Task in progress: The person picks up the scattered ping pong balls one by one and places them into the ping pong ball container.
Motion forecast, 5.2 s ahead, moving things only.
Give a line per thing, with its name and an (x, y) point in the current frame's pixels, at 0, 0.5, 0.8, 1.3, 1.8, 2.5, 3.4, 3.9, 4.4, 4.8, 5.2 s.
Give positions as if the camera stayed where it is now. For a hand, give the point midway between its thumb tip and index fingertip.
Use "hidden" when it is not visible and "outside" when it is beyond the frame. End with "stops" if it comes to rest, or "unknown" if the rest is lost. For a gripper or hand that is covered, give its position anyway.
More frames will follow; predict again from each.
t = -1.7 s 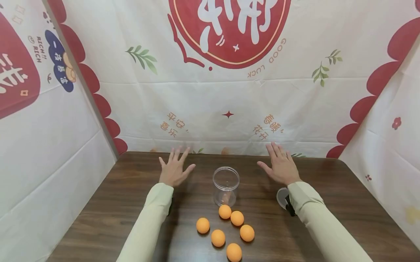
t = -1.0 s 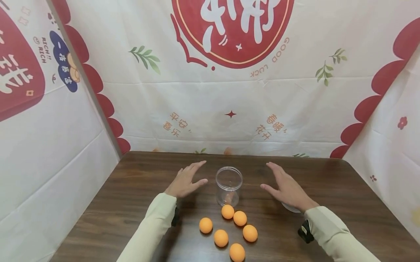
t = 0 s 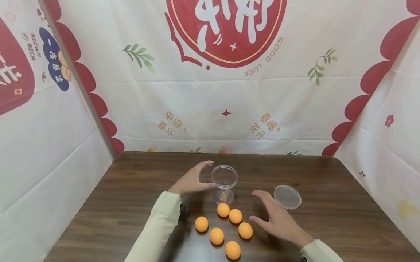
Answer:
orange ping pong ball: (245, 231) (245, 231) (245, 230) (250, 235) (250, 235) (251, 234) (250, 205) (243, 180) (233, 175) (231, 175) (229, 181)
right hand: (257, 205) (251, 224) (249, 232) (250, 238) (250, 238) (251, 236) (251, 207) (244, 182) (234, 175) (232, 176) (232, 178)

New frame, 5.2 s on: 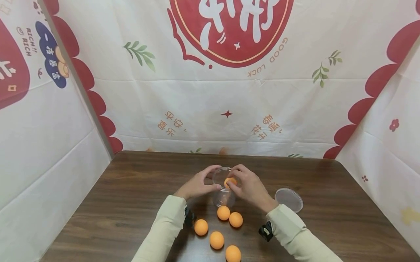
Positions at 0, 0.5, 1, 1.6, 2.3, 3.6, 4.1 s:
orange ping pong ball: (230, 183) (229, 196) stops
right hand: (234, 181) (235, 182) (240, 186) (245, 195) (243, 210) (238, 220) (238, 220)

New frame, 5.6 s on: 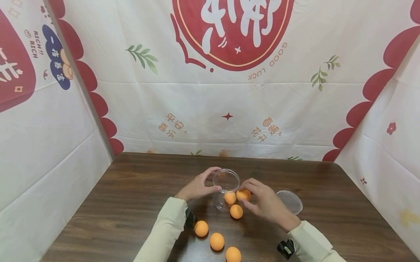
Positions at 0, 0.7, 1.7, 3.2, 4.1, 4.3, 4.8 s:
orange ping pong ball: (243, 195) (239, 184) (230, 180) (228, 192) stops
right hand: (246, 196) (242, 186) (233, 182) (237, 184) (243, 198) (242, 202) (236, 211)

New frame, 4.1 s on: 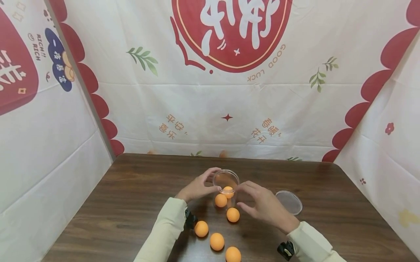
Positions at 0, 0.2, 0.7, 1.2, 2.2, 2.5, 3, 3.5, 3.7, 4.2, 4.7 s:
orange ping pong ball: (233, 215) (233, 215) (233, 215) (232, 215) (232, 223) (235, 222) (239, 213) (246, 191) (245, 182) (235, 177) (231, 179)
right hand: (243, 198) (241, 202) (236, 211) (234, 217) (234, 224) (236, 224) (240, 215) (247, 192) (247, 183) (238, 177) (233, 180)

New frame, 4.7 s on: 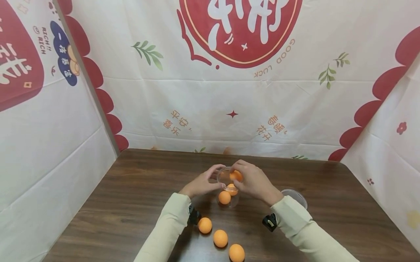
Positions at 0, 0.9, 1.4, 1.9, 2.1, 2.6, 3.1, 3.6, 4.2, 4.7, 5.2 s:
orange ping pong ball: (236, 177) (235, 194) stops
left hand: (232, 175) (232, 176) (232, 175) (232, 176) (233, 176) (232, 175) (220, 177) (216, 184) (222, 211) (219, 223) (214, 228)

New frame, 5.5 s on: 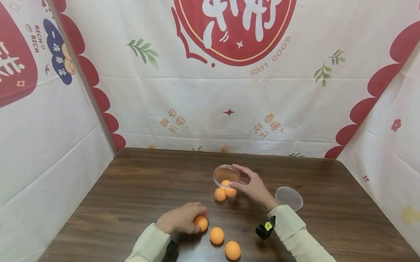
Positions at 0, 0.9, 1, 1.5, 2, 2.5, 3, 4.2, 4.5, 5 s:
orange ping pong ball: (201, 223) (207, 197) (208, 191) (216, 173) (221, 173) (221, 180) stops
left hand: (210, 225) (216, 199) (218, 192) (225, 175) (230, 175) (230, 176) (229, 178) (229, 222) (229, 235) (228, 241)

